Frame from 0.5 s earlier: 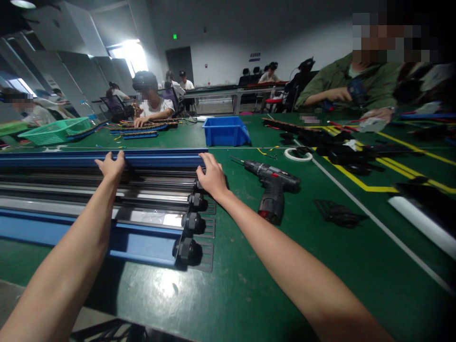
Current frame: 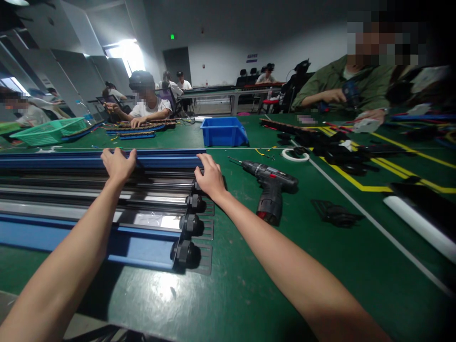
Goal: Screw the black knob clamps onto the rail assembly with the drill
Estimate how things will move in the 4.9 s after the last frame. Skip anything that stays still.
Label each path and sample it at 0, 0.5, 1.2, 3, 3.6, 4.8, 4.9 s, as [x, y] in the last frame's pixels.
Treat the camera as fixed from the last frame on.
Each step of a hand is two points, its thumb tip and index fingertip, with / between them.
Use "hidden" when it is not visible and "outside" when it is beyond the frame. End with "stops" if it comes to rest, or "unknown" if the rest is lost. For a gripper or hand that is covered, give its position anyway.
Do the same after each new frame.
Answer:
left hand: [135, 151]/[125, 155] [141, 151]/[139, 164] [142, 153]/[139, 164] [143, 152]/[141, 157] [143, 152]/[140, 156] [147, 153]/[142, 158] [148, 154]/[142, 157]

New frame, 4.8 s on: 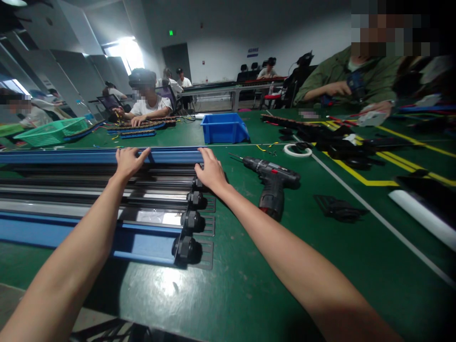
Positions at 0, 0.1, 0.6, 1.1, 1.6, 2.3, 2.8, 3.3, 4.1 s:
long blue rail: [107, 157] [107, 157] [104, 156] [106, 154] [108, 154] [113, 155] [114, 155] stops
left hand: [148, 151]/[143, 156] [149, 152]/[143, 156] [151, 155]/[141, 157] [151, 155]/[140, 160] [151, 154]/[141, 159] [153, 153]/[144, 157] [153, 152]/[145, 156] [155, 155]/[146, 154] [156, 157]/[149, 159]
right hand: [200, 164]/[197, 148] [199, 163]/[197, 148] [198, 155]/[197, 151] [199, 155]/[197, 151] [200, 155]/[198, 147] [201, 155]/[199, 148] [201, 154]/[199, 148] [201, 154]/[202, 147] [206, 158]/[204, 157]

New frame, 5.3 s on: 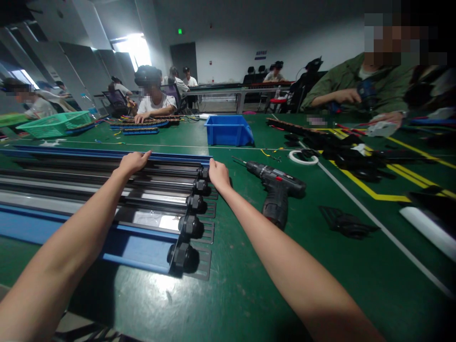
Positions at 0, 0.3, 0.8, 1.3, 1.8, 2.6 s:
left hand: [152, 153]/[143, 161] [147, 152]/[140, 161] [148, 155]/[140, 162] [152, 155]/[148, 160] [156, 158]/[154, 162] [156, 158]/[154, 162]
right hand: [212, 158]/[207, 169] [218, 157]/[209, 165] [213, 163]/[209, 164] [218, 158]/[212, 161] [263, 167]/[258, 169] [285, 171]/[296, 170]

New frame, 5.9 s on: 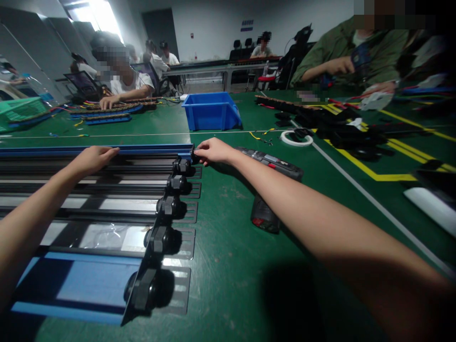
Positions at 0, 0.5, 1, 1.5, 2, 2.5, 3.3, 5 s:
long blue rail: hidden [81, 153] [81, 152] [65, 152] [64, 152] [67, 149] [11, 158] [11, 158]
black cordless drill: [269, 181] [269, 181] [269, 181] [269, 181] [269, 181] [269, 181] [269, 181] [303, 199]
right hand: [194, 153]/[194, 157] [193, 154]/[194, 158] [198, 141]/[199, 141] [256, 133]/[256, 132] [266, 145]/[270, 144] [268, 141]/[270, 143] [281, 200]/[273, 199] [310, 188]/[295, 197]

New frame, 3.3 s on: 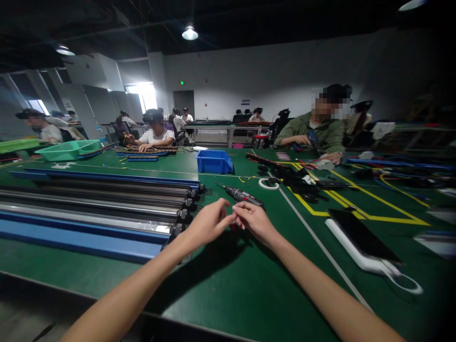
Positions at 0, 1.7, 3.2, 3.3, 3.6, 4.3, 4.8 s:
black cordless drill: [244, 200] [258, 216] [272, 221] [272, 220] [271, 221] [269, 222] [268, 224]
left hand: [234, 216]/[232, 212] [260, 229]/[264, 218] [208, 200]/[206, 204] stops
right hand: [234, 206]/[235, 209] [259, 210]/[253, 214] [271, 206]/[258, 214] [270, 206]/[258, 215] [266, 209]/[257, 217] [265, 211]/[256, 218] [263, 216]/[256, 221]

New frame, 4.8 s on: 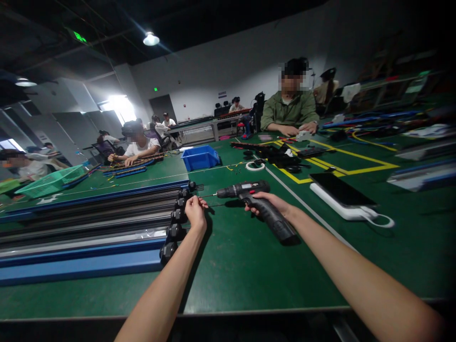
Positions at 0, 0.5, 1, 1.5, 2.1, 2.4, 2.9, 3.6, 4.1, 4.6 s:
black cordless drill: [258, 202] [256, 202] [255, 201] [255, 199] [257, 189] [237, 180] [232, 181] stops
left hand: [197, 193]/[198, 198] [196, 194]/[198, 198] [198, 193]/[199, 197] [212, 193]/[213, 197] [223, 220]/[225, 223] [183, 183]/[184, 186] [188, 184]/[186, 188] [187, 185]/[186, 187] [188, 186]/[186, 188] [188, 184]/[185, 191]
right hand: [252, 197]/[247, 203] [251, 198]/[244, 203] [253, 197]/[242, 199] [251, 196]/[242, 197] [255, 188]/[252, 182] [234, 179]/[230, 177] [230, 179]/[225, 180] [230, 181]/[225, 183] [227, 180]/[223, 183] [226, 180]/[224, 182]

